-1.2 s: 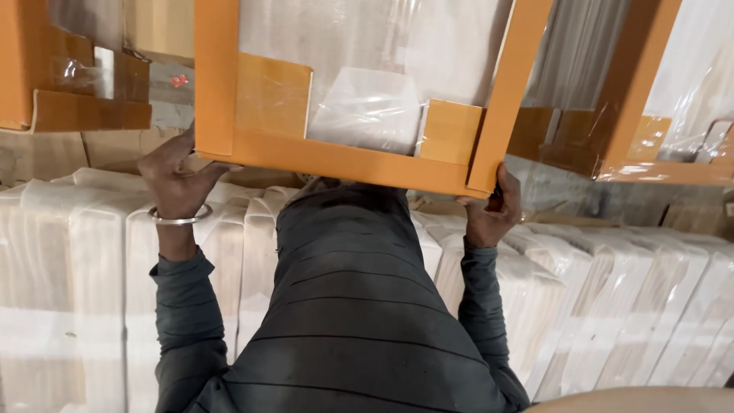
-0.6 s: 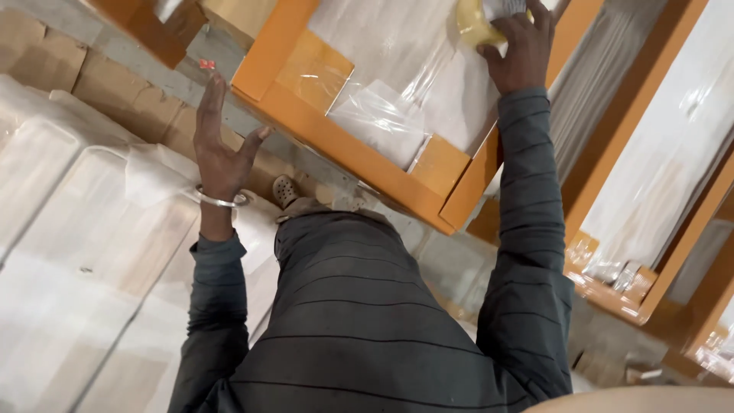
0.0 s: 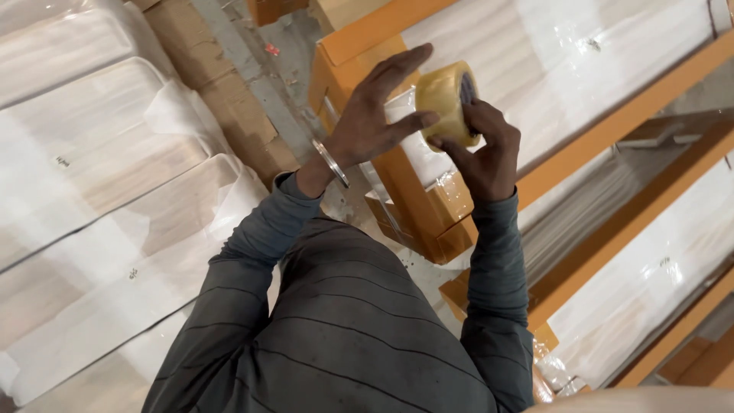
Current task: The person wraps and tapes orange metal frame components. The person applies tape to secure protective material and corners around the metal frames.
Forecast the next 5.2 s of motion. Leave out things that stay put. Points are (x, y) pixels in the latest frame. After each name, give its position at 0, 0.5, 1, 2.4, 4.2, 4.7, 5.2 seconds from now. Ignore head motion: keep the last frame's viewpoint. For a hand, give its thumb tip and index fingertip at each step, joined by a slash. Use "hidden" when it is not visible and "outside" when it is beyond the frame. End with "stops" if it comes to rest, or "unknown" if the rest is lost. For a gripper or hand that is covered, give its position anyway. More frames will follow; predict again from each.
roll of clear yellowish packing tape: (447, 104) (435, 92) (428, 75) (390, 92) (456, 250) (450, 275) (424, 259)
left hand: (435, 123)/(426, 52) (419, 116)/(417, 81) (412, 93)/(416, 59) (310, 5)/(306, 11) (270, 33)/(273, 24) unknown
right hand: (428, 140)/(451, 107) (404, 137)/(430, 110) (399, 120)/(425, 95) (409, 76)/(397, 77) (449, 246)/(450, 236) (465, 272)/(454, 272) (432, 256)/(432, 254)

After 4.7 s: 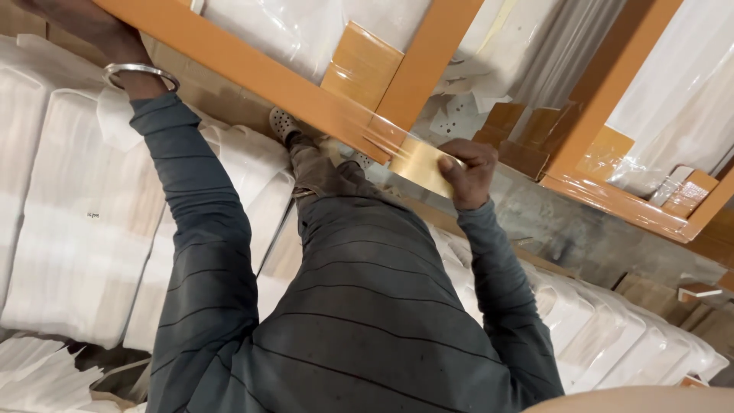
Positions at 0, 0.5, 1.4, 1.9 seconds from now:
roll of clear yellowish packing tape: (425, 166) (409, 152) (412, 149) hidden
right hand: (436, 158)/(435, 158) (415, 145)/(419, 140) (411, 151)/(405, 124) (399, 117)/(400, 94)

